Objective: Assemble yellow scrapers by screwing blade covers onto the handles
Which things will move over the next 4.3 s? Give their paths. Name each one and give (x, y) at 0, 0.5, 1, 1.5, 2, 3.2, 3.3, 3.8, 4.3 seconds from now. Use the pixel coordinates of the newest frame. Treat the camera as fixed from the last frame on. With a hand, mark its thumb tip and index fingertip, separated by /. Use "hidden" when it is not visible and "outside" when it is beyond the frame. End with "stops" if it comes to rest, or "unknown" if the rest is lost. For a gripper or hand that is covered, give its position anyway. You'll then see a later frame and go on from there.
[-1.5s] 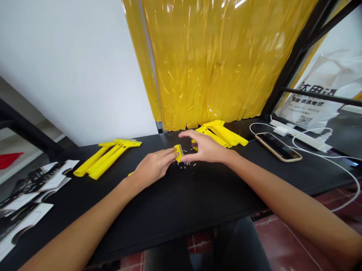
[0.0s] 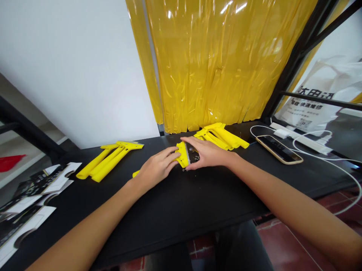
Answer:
yellow scraper handle: (162, 163) (161, 161) (162, 163) (162, 164) (163, 165) (158, 162) (167, 165) (189, 140) (215, 143)
metal scraper blade: (187, 154) (196, 143) (206, 146) hidden hidden hidden hidden hidden hidden
left hand: (176, 163)/(182, 155) (175, 160)/(180, 155) (176, 162)/(182, 156) (176, 162)/(183, 156) (176, 164)/(185, 157) (158, 139)/(155, 136) (164, 143)/(160, 142) (160, 142)/(157, 141) (133, 153)/(130, 155)
right hand: (188, 171)/(180, 139) (199, 157)/(192, 129) (207, 154)/(200, 139) (200, 155)/(193, 138) (186, 173)/(178, 146) (172, 169)/(175, 162) (168, 174)/(173, 168) (192, 145)/(191, 144) (215, 136)/(218, 134)

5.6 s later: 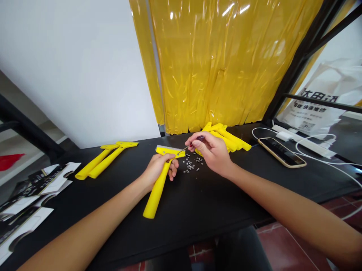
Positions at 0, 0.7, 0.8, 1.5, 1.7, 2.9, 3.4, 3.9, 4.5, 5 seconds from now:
yellow scraper handle: (161, 181) (161, 183) (161, 182) (162, 187) (160, 189) (156, 189) (155, 190) (161, 189) stops
small screwdriver: (191, 145) (190, 147) (190, 146) (193, 147) (177, 161) (180, 153) (184, 152) (186, 151) (187, 148) (191, 146)
metal scraper blade: (171, 148) (172, 148) (172, 148) (177, 150) (169, 150) hidden hidden (177, 152) (175, 152) (179, 153)
left hand: (176, 154)/(177, 165) (177, 155)/(175, 168) (176, 155)/(175, 168) (181, 158)/(180, 171) (181, 157)/(179, 169) (180, 157)/(177, 170) (181, 158)/(183, 166) (182, 159)/(182, 172) (182, 157)/(182, 169) (184, 159)/(184, 172)
right hand: (193, 142)/(190, 143) (192, 144)/(190, 145) (192, 144)/(190, 144) (196, 137)/(192, 143) (185, 138)/(194, 158) (162, 141)/(187, 156) (160, 143)/(169, 160) (193, 118)/(186, 133) (193, 133)/(190, 138) (197, 136)/(191, 136)

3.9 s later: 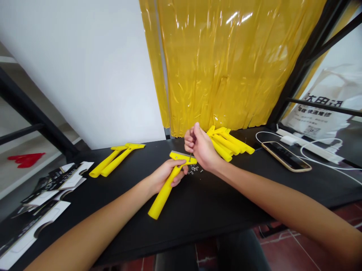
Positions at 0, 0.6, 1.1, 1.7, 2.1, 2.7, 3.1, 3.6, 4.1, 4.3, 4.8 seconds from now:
small screwdriver: (191, 153) (192, 150) (195, 148) (196, 151) (198, 150) (197, 148) (196, 149) (197, 147) (198, 148) (198, 147) (193, 147)
right hand: (198, 122)/(191, 136) (197, 136)/(195, 140) (201, 139)/(195, 139) (200, 140)/(198, 143) (198, 142)/(199, 141) (200, 141)/(196, 141) (200, 142)/(198, 139) (202, 141)/(198, 135) (202, 140)/(195, 136) (205, 137)/(198, 135) (200, 142)/(195, 138)

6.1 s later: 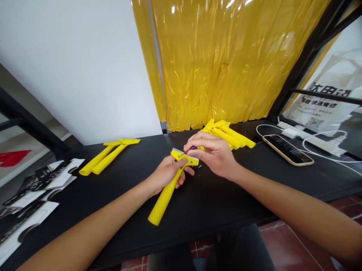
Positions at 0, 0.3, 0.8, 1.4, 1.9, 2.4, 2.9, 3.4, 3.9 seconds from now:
small screwdriver: (189, 150) (194, 149) (190, 146) (191, 148) (195, 145) (192, 142) stops
metal scraper blade: (184, 152) (191, 158) (191, 157) (191, 157) (193, 156) stops
left hand: (190, 158)/(193, 167) (191, 163)/(195, 175) (189, 163)/(194, 168) (191, 163)/(194, 165) (188, 158)/(191, 160) (188, 158)/(191, 161) (191, 160)/(192, 160) (190, 159)/(192, 158) (190, 159)/(191, 156)
right hand: (189, 152)/(185, 151) (196, 154)/(191, 154) (198, 142)/(190, 143) (191, 150)/(187, 145) (192, 144)/(194, 140) (196, 140)/(191, 137) (197, 137)/(191, 129) (197, 136)/(191, 125) (195, 139)/(189, 133)

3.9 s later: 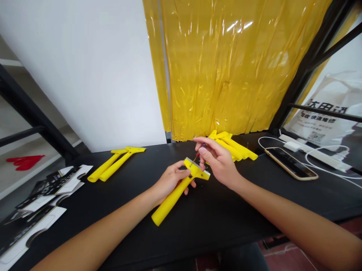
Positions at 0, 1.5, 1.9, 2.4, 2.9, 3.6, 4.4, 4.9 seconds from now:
yellow scraper handle: (176, 193) (176, 193) (176, 194) (176, 194) (175, 193) (169, 171) stops
left hand: (195, 170)/(196, 167) (195, 169)/(194, 169) (194, 169)/(192, 170) (193, 169)/(191, 170) (195, 170)/(195, 171) (181, 172)/(190, 168) (187, 173)/(191, 166) (185, 172)/(191, 166)
right hand: (200, 150)/(195, 144) (200, 152)/(199, 148) (203, 148)/(198, 140) (199, 151)/(193, 144) (201, 149)/(195, 148) (197, 161)/(194, 151) (196, 183)/(187, 151) (197, 180)/(188, 148)

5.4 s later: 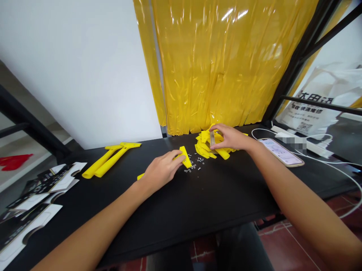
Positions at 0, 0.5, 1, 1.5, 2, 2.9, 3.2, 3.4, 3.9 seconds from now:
metal scraper blade: (212, 140) (206, 149) (207, 150) hidden hidden hidden hidden hidden hidden
yellow blade cover: (185, 157) (186, 158) (186, 158) (187, 159) (187, 159) (188, 162) (189, 161) (194, 146) (225, 125)
right hand: (211, 150)/(208, 132) (207, 159)/(204, 147) (209, 158)/(205, 150) (210, 156)/(206, 152) (212, 154)/(209, 153) (194, 176)/(183, 152) (194, 172)/(184, 147) (196, 159)/(192, 136) (219, 132)/(223, 119)

